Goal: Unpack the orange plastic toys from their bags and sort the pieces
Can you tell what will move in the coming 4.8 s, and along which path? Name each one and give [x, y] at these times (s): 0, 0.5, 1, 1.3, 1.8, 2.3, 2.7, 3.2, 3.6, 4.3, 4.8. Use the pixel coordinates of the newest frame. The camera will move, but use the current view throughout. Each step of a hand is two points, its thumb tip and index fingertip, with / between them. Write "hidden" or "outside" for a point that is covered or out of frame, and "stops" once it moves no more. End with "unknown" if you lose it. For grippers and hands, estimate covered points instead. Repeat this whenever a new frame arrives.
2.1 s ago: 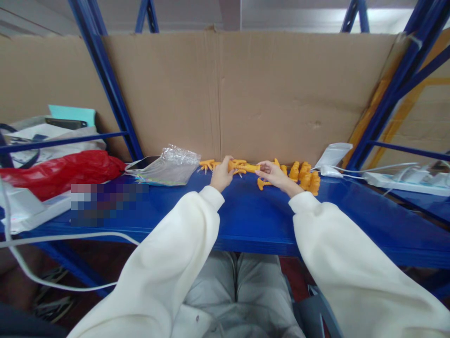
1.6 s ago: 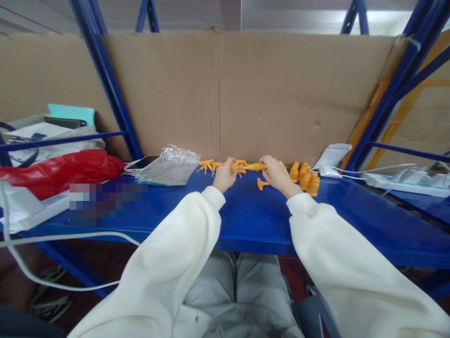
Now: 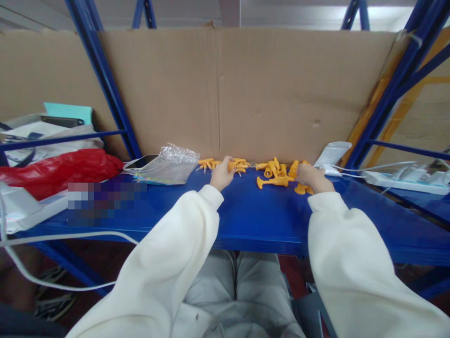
orange plastic toy leg: [271, 182] [271, 182] [271, 182] [271, 182] [271, 182] [271, 182] [271, 182] [245, 173] [244, 170] [248, 166] [246, 166]
left hand: [233, 170]/[234, 162] [234, 171]/[237, 164] [233, 170]/[240, 166] [228, 169]/[235, 161] [222, 168]/[226, 161] [225, 170]/[230, 162] [228, 170]/[232, 164] [244, 178]/[246, 168] [235, 171]/[237, 164] [235, 169]/[236, 162] [235, 171]/[232, 163]
right hand: [297, 177]/[294, 174] [255, 175]/[247, 168] [247, 182]/[239, 180] [248, 177]/[240, 175] [238, 162]/[236, 164] unknown

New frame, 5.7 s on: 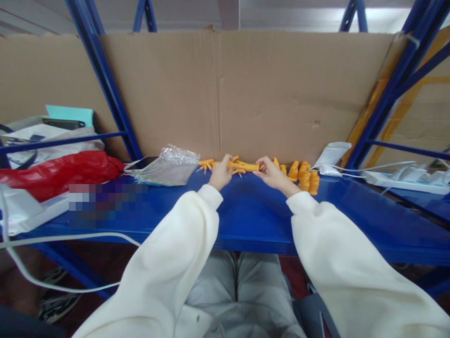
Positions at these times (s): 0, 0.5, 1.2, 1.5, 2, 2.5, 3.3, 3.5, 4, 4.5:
orange plastic toy leg: [245, 166] [252, 165] [288, 159] [295, 171] hidden hidden hidden hidden hidden hidden
orange plastic toy leg: hidden hidden [281, 180] [281, 180] [281, 180] [281, 180] [281, 180] [281, 180] [275, 171] [270, 162]
left hand: [232, 169]/[234, 162] [236, 171]/[233, 164] [229, 173]/[229, 167] [230, 174]/[230, 168] [236, 176]/[236, 168] [237, 174]/[239, 164] [225, 169]/[227, 154] [227, 168]/[228, 155] [231, 171]/[234, 160] [234, 171]/[237, 163]
right hand: [253, 171]/[254, 166] [263, 167]/[256, 163] [282, 163]/[286, 160] [291, 180]/[290, 174] [283, 172]/[279, 170] [248, 179]/[241, 179] [231, 169]/[232, 159] [242, 172]/[242, 166] [265, 173]/[270, 166] [262, 165]/[268, 158]

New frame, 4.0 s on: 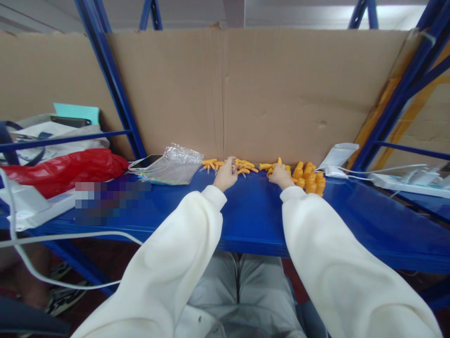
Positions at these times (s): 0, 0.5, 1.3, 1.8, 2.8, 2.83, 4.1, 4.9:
orange plastic toy leg: [281, 172] [275, 162] [249, 165] [254, 167] [256, 171] [256, 171] hidden hidden
right hand: [269, 174]/[274, 166] [266, 165]/[272, 159] [253, 156]/[256, 165] [261, 171]/[258, 165] [261, 171]/[254, 168] [263, 170]/[255, 168] [262, 170]/[257, 172] [243, 165]/[238, 169]

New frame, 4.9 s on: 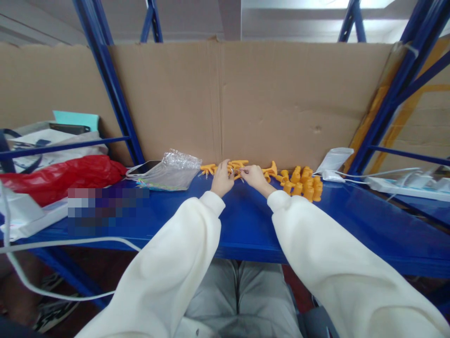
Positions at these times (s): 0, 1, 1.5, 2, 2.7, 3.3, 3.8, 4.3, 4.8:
orange plastic toy leg: [274, 169] [272, 167] [274, 159] [263, 161] [247, 167] [246, 171] [246, 172] [250, 174] [254, 173]
left hand: [229, 174]/[231, 161] [235, 178]/[238, 167] [236, 179]/[241, 176] [239, 181]/[243, 170] [235, 174]/[237, 166] [232, 175]/[235, 167] [233, 176]/[236, 167] [234, 177]/[238, 169] [240, 182]/[244, 175]
right hand: [240, 171]/[236, 174] [261, 174]/[262, 172] [272, 154]/[277, 155] [268, 166]/[267, 159] [254, 165]/[254, 162] [251, 176]/[257, 170] [254, 173]/[257, 169] [255, 177]/[252, 171] [265, 170]/[257, 168]

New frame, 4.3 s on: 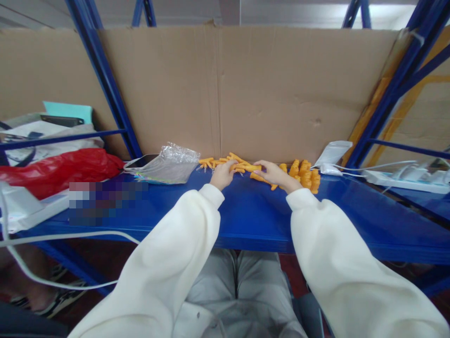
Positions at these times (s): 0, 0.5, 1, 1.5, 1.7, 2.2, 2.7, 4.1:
orange plastic toy leg: [248, 167] [252, 166] [250, 168] [276, 158] [278, 163] [284, 184] [284, 184] hidden
right hand: [254, 170]/[251, 165] [264, 163]/[256, 161] [254, 173]/[252, 166] [269, 162]/[261, 162] [273, 163]/[269, 161] [274, 183]/[278, 179] [276, 180]/[279, 177] [230, 162]/[228, 159]

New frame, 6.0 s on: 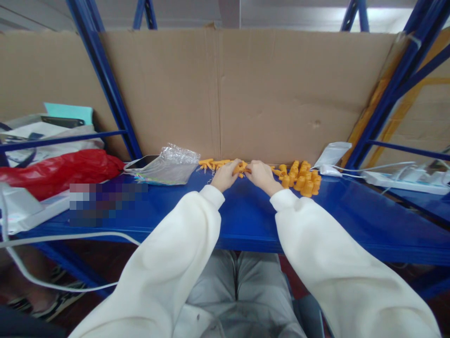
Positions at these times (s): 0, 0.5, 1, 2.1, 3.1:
orange plastic toy leg: [245, 167] [244, 165] [248, 165] [265, 169] hidden
left hand: [236, 172]/[243, 163] [231, 169]/[235, 159] [235, 176]/[235, 165] [226, 171]/[229, 162] [228, 160]/[228, 154]
right hand: [245, 171]/[245, 172] [250, 161]/[252, 168] [259, 164]/[252, 162] [268, 173]/[264, 167] unknown

